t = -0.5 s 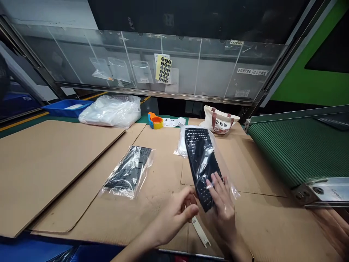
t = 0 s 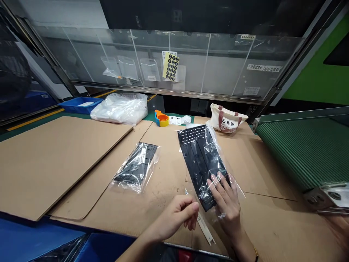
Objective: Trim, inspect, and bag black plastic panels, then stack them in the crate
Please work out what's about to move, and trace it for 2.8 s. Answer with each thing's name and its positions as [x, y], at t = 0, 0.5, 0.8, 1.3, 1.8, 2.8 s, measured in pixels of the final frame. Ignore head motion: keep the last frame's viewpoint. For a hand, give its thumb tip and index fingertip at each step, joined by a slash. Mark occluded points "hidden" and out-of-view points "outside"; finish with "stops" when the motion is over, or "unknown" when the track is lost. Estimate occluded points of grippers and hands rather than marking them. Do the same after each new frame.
black perforated plastic panel: [203, 166] [201, 174] [151, 158] [138, 163] stops
clear plastic bag: [206, 167] [202, 173] [151, 158] [139, 165] stops
left hand: [199, 203]/[191, 222] [187, 168]/[194, 160] [144, 152]/[147, 155] [128, 155]/[127, 151] [149, 159]/[137, 152] [151, 158]/[143, 151]
right hand: [217, 196]/[208, 182] [200, 209]/[200, 195] [209, 197]/[204, 193] [213, 192]/[208, 189] [209, 193]/[204, 191] [206, 194]/[203, 193]

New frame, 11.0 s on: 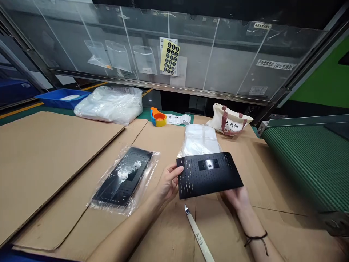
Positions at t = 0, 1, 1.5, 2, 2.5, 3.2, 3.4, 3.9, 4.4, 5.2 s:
black perforated plastic panel: [209, 175] [204, 179] [205, 167] [205, 171] [200, 169] [208, 170] [207, 168] [235, 159] [246, 157] [234, 163]
left hand: [186, 168]/[188, 163] [166, 164]/[190, 168] [173, 158]/[181, 166] [175, 159]/[176, 152] [172, 159]/[174, 152] [183, 172]/[176, 156] [183, 171]/[175, 156] [187, 165]/[189, 153] [199, 148]/[199, 150] [191, 148]/[195, 151]
right hand: [233, 172]/[225, 170] [239, 183]/[227, 178] [235, 176]/[228, 173] [239, 183]/[222, 172] [218, 184]/[217, 179] [223, 182]/[247, 170] [224, 178]/[241, 165] [241, 178]/[238, 176] [251, 179]/[246, 175] [242, 180]/[237, 176]

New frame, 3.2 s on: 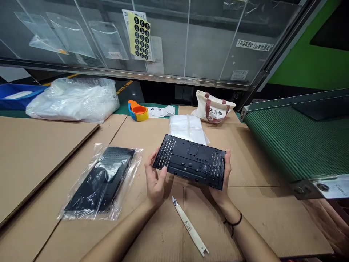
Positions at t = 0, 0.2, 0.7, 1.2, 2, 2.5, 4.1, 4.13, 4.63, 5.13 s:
black perforated plastic panel: [191, 161] [190, 159] [219, 146] [228, 143] [218, 150] [211, 154] [215, 189] [214, 189] [202, 189] [213, 183]
clear plastic bag: hidden hidden hidden hidden hidden [182, 136] [182, 132] [183, 133] [184, 145] [202, 149]
left hand: [165, 167]/[156, 152] [165, 166]/[155, 151] [169, 160]/[170, 146] [184, 140]/[184, 142] [175, 141]/[180, 144] [181, 140]/[181, 142] [177, 120]/[177, 120] [178, 122]/[178, 122] [183, 146]/[179, 150] [189, 164]/[195, 150]
right hand: [207, 170]/[228, 156] [208, 167]/[222, 152] [224, 163]/[222, 162] [233, 163]/[230, 160] [225, 166]/[221, 162] [220, 172]/[215, 166] [239, 211]/[232, 204] [239, 212]/[232, 204] [214, 212]/[214, 204] [207, 216]/[210, 212]

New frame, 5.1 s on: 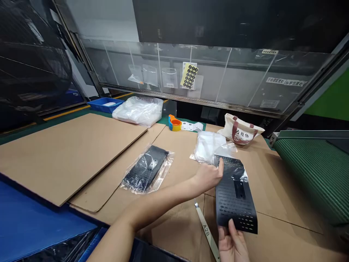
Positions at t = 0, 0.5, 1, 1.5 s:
black perforated plastic panel: [234, 194] [226, 190] [212, 182] [215, 183]
clear plastic bag: [227, 159] [216, 161] [211, 176] [212, 183]
left hand: [214, 170]/[220, 159] [216, 169]/[220, 159] [228, 198]/[234, 184] [206, 210]/[210, 195]
right hand: [226, 221]/[229, 222] [216, 223]/[218, 220] [218, 214]/[219, 204] [221, 208]/[221, 199]

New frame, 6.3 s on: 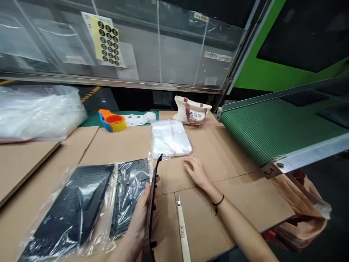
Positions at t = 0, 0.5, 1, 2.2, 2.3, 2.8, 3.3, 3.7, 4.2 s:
black perforated plastic panel: hidden [149, 215] [144, 224] [144, 222] [144, 222] [142, 223] [148, 196] [152, 179] [182, 172]
cream utility knife: [183, 231] [187, 216] [177, 188] [169, 177] [168, 177] [165, 179] [189, 192] [180, 226] [185, 220]
right hand: [185, 165]/[183, 164] [189, 219]/[185, 218] [182, 193]/[171, 181] [184, 184]/[170, 172] [184, 182]/[171, 171] [184, 184]/[170, 172] [192, 198]/[185, 189] [191, 204]/[181, 202] [203, 159]/[196, 160]

